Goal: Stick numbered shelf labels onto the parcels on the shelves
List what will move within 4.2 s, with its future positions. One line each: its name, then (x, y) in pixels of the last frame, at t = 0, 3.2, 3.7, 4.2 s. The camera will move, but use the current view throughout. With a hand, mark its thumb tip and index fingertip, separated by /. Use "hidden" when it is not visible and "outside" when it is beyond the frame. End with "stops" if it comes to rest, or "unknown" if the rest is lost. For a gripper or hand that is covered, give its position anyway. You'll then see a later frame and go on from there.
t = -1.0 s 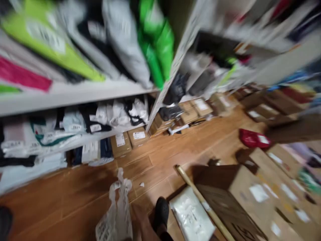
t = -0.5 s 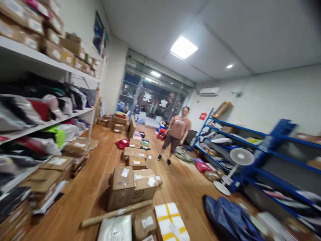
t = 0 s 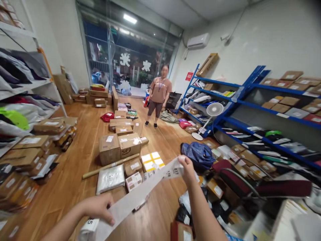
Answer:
white strip of numbered labels: (135, 197) hidden hidden (166, 92)

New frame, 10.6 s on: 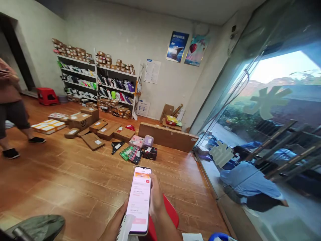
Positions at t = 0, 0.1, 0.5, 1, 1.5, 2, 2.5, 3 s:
white strip of numbered labels: (126, 228) (124, 226) (126, 225) (128, 220) (130, 217) (129, 224) (132, 222) (131, 221)
smartphone: (140, 201) (138, 198) (138, 192) (139, 192) (140, 191) (140, 184) stops
left hand: (130, 198)/(141, 200) (128, 197)/(136, 200) (127, 194)/(135, 196) (127, 192)/(137, 192) (130, 190)/(139, 188) (130, 188)/(133, 187) (134, 184)/(143, 184) (137, 185)/(141, 188)

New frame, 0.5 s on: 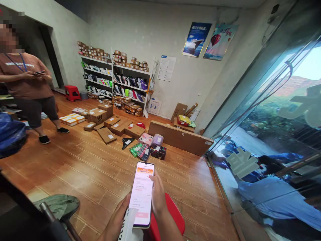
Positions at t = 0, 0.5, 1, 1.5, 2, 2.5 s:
white strip of numbered labels: (128, 226) (130, 222) (132, 220) (131, 225) stops
smartphone: (142, 194) (143, 195) (144, 193) (145, 186) stops
left hand: (131, 194)/(139, 197) (131, 192)/(142, 194) (134, 192)/(144, 189) (134, 187)/(138, 187) (138, 186)/(148, 186) (141, 187)/(145, 191)
right hand: (149, 175)/(145, 167) (147, 174)/(144, 168) (146, 171)/(145, 168) (139, 207)/(145, 178) (146, 188)/(145, 178) (138, 202)/(144, 182)

